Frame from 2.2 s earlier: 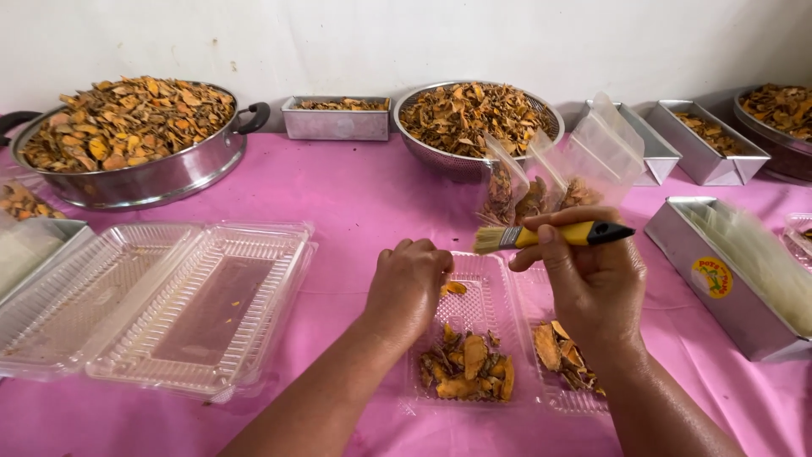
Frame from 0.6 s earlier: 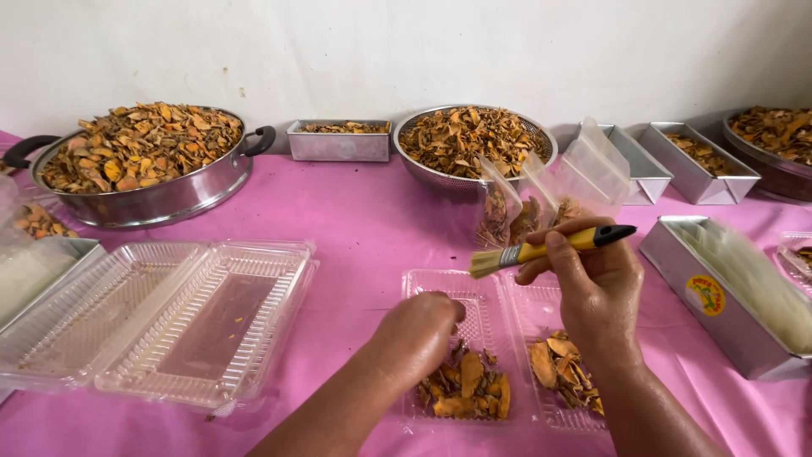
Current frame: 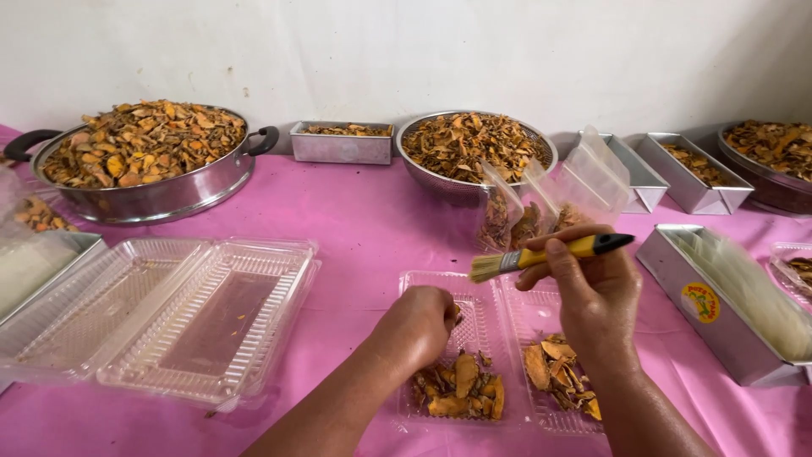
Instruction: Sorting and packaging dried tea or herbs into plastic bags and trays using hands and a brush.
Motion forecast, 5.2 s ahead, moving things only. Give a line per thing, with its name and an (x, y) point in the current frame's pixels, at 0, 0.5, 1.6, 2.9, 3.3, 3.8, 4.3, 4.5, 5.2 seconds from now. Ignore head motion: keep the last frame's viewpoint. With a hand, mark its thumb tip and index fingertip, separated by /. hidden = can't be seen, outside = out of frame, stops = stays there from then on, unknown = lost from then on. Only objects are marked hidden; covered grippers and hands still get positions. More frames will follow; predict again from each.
long oval dried orange slice: (466, 374) (466, 374) hidden (448, 260) (466, 265) (447, 286) (425, 312) stops
left hand: (443, 326)/(452, 336) (447, 283)/(450, 284) (467, 406)/(452, 388) (443, 264)/(451, 238) (441, 265)/(466, 238) (453, 319)/(470, 308) (452, 353)/(457, 364) (454, 315)/(461, 324) (442, 285)/(441, 294)

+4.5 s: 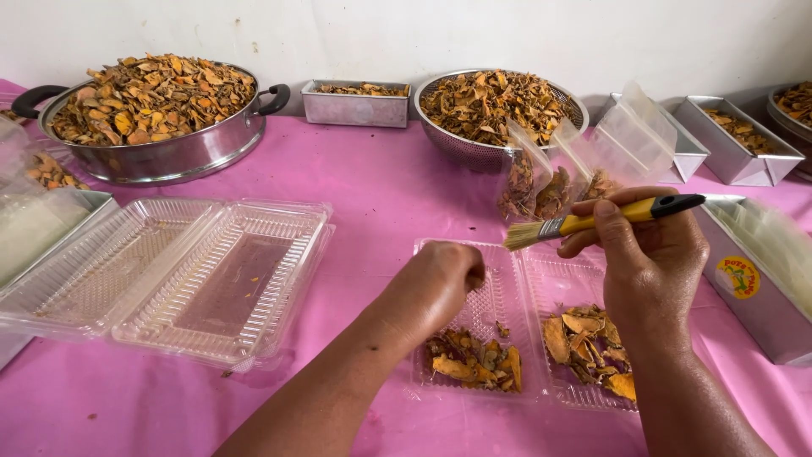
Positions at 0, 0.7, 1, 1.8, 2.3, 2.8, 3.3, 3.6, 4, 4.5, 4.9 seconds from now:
yellow-handled paintbrush: (604, 218) (594, 220) (589, 222) (592, 221) (561, 232) (602, 218) (606, 217) (605, 218) (605, 218) (606, 219) (616, 217)
left hand: (474, 282)/(481, 292) (461, 251)/(460, 260) (442, 337)/(466, 335) (437, 335)/(456, 347) (461, 270)/(466, 268) (462, 266)/(450, 263) (497, 372)/(479, 359) (497, 376)/(492, 364) (475, 357)/(496, 367) (473, 360)/(512, 376) (496, 316)/(505, 312)
right hand: (603, 203)/(604, 206) (591, 207)/(593, 207) (586, 209)/(589, 211) (588, 207)/(593, 209) (574, 225)/(573, 219) (601, 203)/(602, 205) (604, 203)/(606, 204) (603, 204)/(602, 205) (602, 204)/(603, 206) (604, 204)/(604, 205) (617, 199)/(616, 207)

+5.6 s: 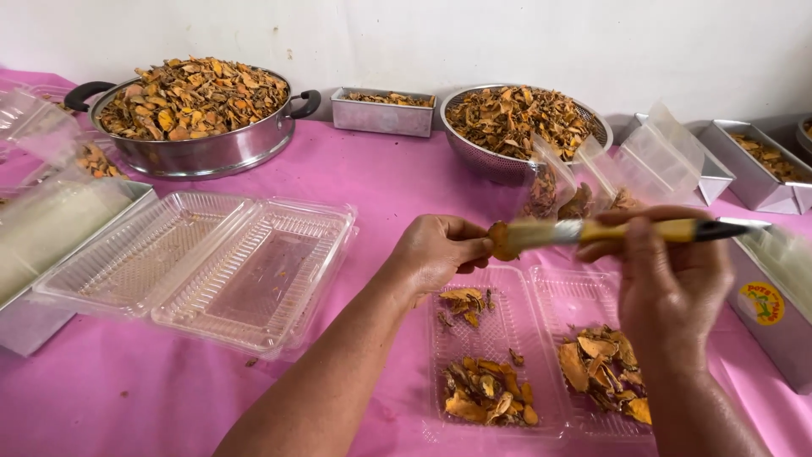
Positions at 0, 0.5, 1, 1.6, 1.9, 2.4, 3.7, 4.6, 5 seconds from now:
yellow-handled paintbrush: (628, 231) (624, 242) (629, 240) (649, 236) (634, 235) (650, 228) (649, 229) (585, 267) (584, 254)
round dried orange slice: (501, 240) (482, 248) (469, 251) hidden hidden hidden hidden hidden hidden
small dried orange slice: hidden hidden hidden (514, 290) (499, 249) (478, 250) hidden hidden hidden
left hand: (492, 246)/(492, 242) (480, 247)/(478, 245) (492, 367)/(503, 380) (509, 283)/(510, 290) (488, 252)/(488, 253) (464, 257)/(476, 259) (460, 321)/(485, 333) (481, 306)/(483, 301) (464, 283)/(467, 277)
right hand: (639, 220)/(638, 219) (623, 225)/(621, 226) (624, 225)/(628, 226) (651, 223)/(651, 226) (628, 225)/(629, 224) (650, 210)/(650, 216) (645, 210)/(647, 218) (593, 251)/(583, 248) (597, 242)/(595, 238)

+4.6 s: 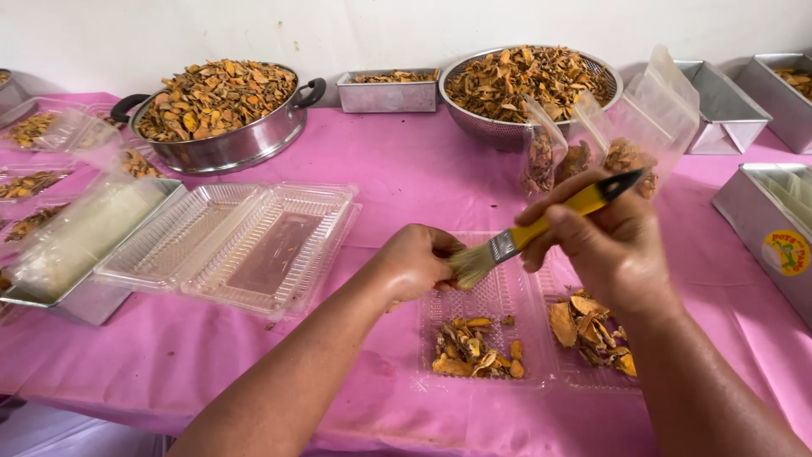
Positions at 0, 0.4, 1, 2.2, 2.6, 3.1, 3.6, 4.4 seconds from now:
yellow-handled paintbrush: (549, 225) (553, 212) (591, 199) (569, 202) (586, 193) (554, 209) (558, 207) (575, 201)
clear plastic clamshell tray with dried slices: (535, 306) (535, 306) (535, 306) (535, 306) (535, 306) (546, 286) (541, 292) (541, 292)
narrow dried orange slice: (478, 322) (478, 322) (478, 322) hidden (475, 247) hidden hidden (499, 239)
broad dried orange-brown slice: (450, 366) (450, 366) (450, 366) (450, 366) (450, 366) (450, 366) (453, 349) (458, 321)
left hand: (470, 272)/(473, 267) (454, 251)/(458, 245) (473, 249)/(471, 251) (465, 273)/(466, 265) (471, 252)/(471, 249) (480, 265)/(489, 268) (471, 322)/(479, 325) (468, 287)/(481, 292)
right hand: (556, 208)/(547, 206) (565, 199)/(563, 196) (598, 178)/(600, 182) (571, 193)/(573, 187) (581, 184)/(583, 182) (538, 209)/(541, 200) (554, 203)/(551, 196) (572, 192)/(565, 188)

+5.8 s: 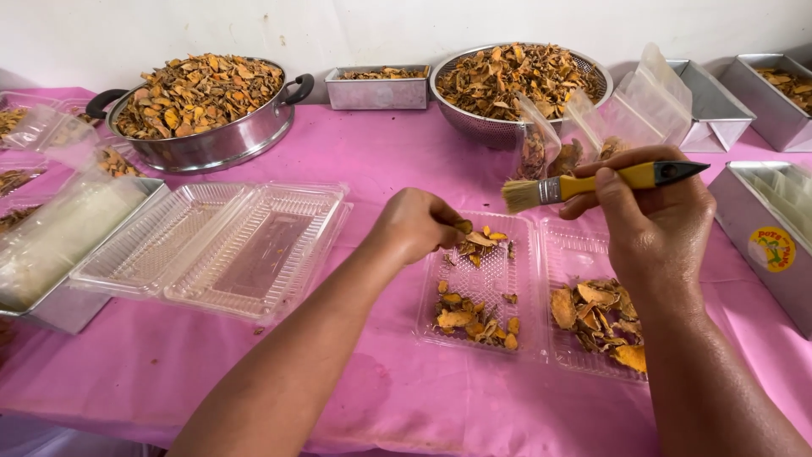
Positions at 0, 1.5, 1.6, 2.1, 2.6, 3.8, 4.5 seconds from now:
yellow-handled paintbrush: (600, 184) (561, 216) (576, 192) (600, 188) (610, 187) (589, 199) (592, 198)
left hand: (466, 235)/(467, 231) (448, 215)/(448, 198) (455, 218)/(456, 200) (462, 208)/(461, 191) (482, 265)/(491, 264) (470, 219)/(471, 223) (473, 343)/(489, 358)
right hand: (597, 171)/(603, 173) (563, 205)/(562, 204) (571, 194)/(578, 189) (598, 177)/(604, 180) (610, 175)/(614, 178) (581, 188)/(584, 192) (587, 187)/(591, 192)

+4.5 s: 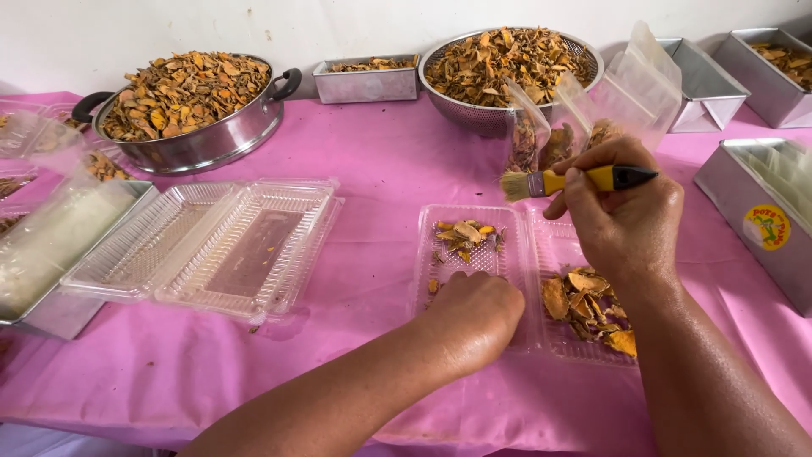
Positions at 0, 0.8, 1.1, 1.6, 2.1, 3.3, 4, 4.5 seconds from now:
yellow-handled paintbrush: (579, 182) (578, 181) (546, 208) (586, 180) (578, 183) (536, 216) (582, 177) (576, 184)
small dried orange slice: hidden (479, 252) (443, 223) (462, 214) hidden hidden hidden hidden
left hand: (466, 332)/(482, 346) (478, 254)/(479, 254) (444, 222)/(440, 221) (459, 212)/(456, 217) (425, 300)/(440, 302) (423, 234)/(428, 209) (471, 230)/(478, 209) (420, 299)/(443, 311)
right hand: (573, 170)/(577, 175) (577, 171)/(583, 170) (544, 197)/(543, 196) (580, 170)/(582, 174) (572, 172)/(574, 178) (535, 209)/(533, 205) (577, 167)/(580, 169) (570, 171)/(573, 177)

